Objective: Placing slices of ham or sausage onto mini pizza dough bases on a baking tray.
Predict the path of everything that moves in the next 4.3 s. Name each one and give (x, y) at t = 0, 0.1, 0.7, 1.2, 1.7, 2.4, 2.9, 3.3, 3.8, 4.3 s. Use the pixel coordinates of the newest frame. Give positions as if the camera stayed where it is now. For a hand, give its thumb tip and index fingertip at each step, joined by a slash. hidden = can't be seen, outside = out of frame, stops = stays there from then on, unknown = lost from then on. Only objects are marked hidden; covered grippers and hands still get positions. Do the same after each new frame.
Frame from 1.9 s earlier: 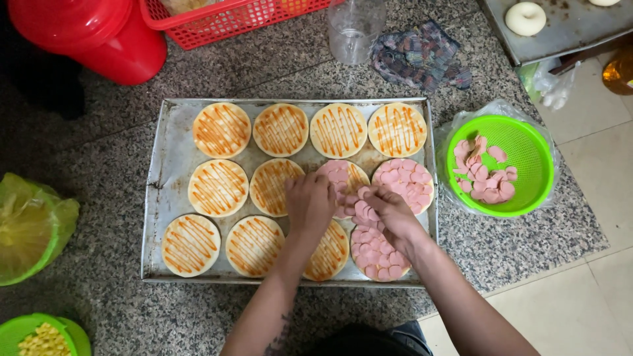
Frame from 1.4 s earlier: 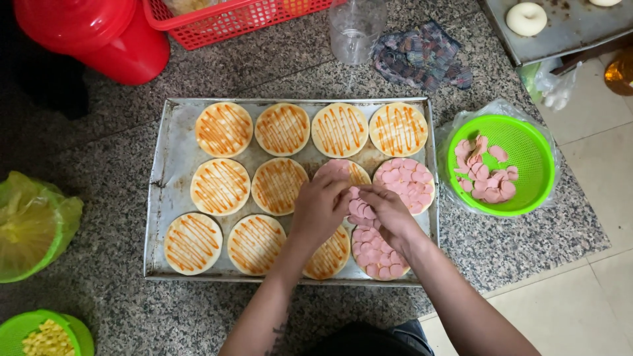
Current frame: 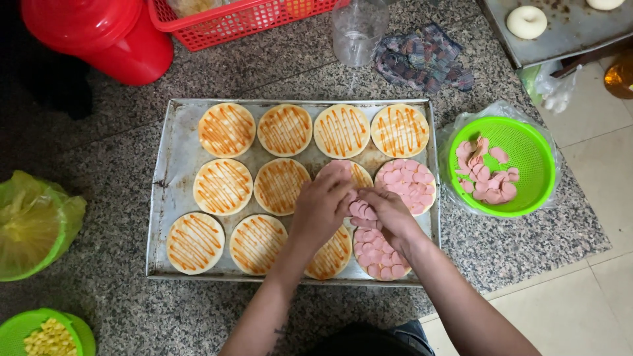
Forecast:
handful of pink sausage slices: (362, 211) (361, 211) (365, 205) (364, 206) (357, 208) (365, 204) (374, 202) (385, 213) stops
left hand: (349, 196)/(353, 185) (349, 197)/(353, 185) (321, 186)/(318, 189) (326, 181)/(318, 185) (343, 194)/(340, 191) (324, 189)/(319, 193) (376, 208)/(369, 199) (376, 216)/(384, 203) (383, 219)/(374, 212) (380, 213)/(376, 205)
right hand: (359, 192)/(354, 195) (358, 193)/(353, 195) (360, 189)/(358, 191) (358, 189)/(357, 190) (352, 190)/(348, 190) (365, 193)/(356, 186) (384, 184)/(364, 180) (393, 188)/(379, 193) (387, 204)/(382, 198) (386, 200)/(380, 199)

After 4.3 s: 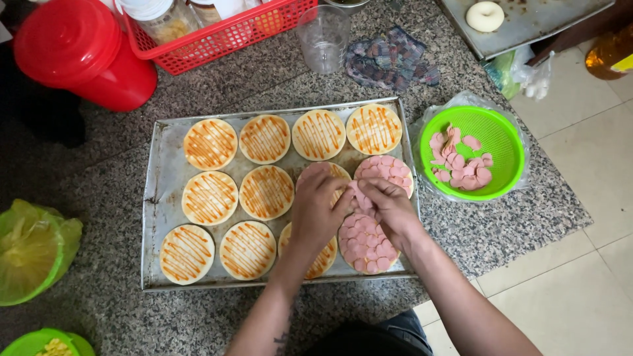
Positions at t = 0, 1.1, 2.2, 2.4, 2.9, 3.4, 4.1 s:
handful of pink sausage slices: (361, 197) (361, 190) (372, 188) (373, 186) (370, 184) (364, 186) (370, 184)
left hand: (351, 192)/(347, 185) (354, 180)/(350, 172) (337, 177)/(333, 177) (329, 168)/(326, 169) (332, 165)/(326, 167) (343, 164)/(341, 159) (328, 168)/(323, 171)
right hand: (361, 182)/(356, 182) (367, 175)/(362, 174) (371, 162)/(368, 169) (375, 166)/(372, 170) (369, 168)/(369, 170) (365, 168)/(360, 171) (373, 167)/(365, 172)

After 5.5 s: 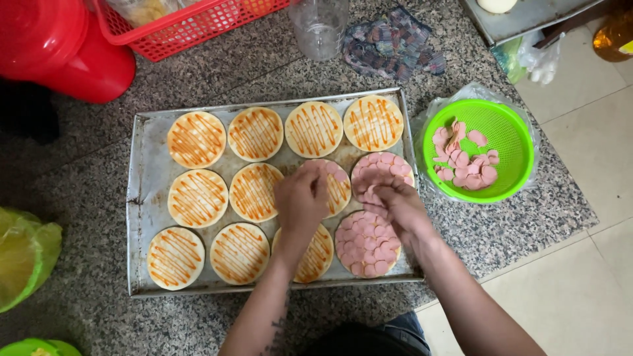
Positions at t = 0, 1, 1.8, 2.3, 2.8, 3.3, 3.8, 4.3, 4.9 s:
handful of pink sausage slices: (374, 196) (373, 188) (369, 194) (369, 187) (376, 186) (373, 190) (367, 200) (361, 200) (367, 197)
left hand: (327, 176)/(322, 182) (360, 191)/(358, 188) (367, 196)/(359, 193) (355, 191)/(351, 192) (345, 197)/(340, 200) (346, 196)/(338, 198) (364, 199)/(363, 190) (361, 191)/(360, 184) (327, 184)/(325, 183)
right hand: (373, 188)/(370, 182) (381, 178)/(374, 171) (372, 183)/(370, 176) (377, 178)/(373, 170) (384, 178)/(380, 173) (382, 176)/(375, 176) (369, 184)/(365, 182) (382, 175)/(360, 196) (372, 191)/(364, 183)

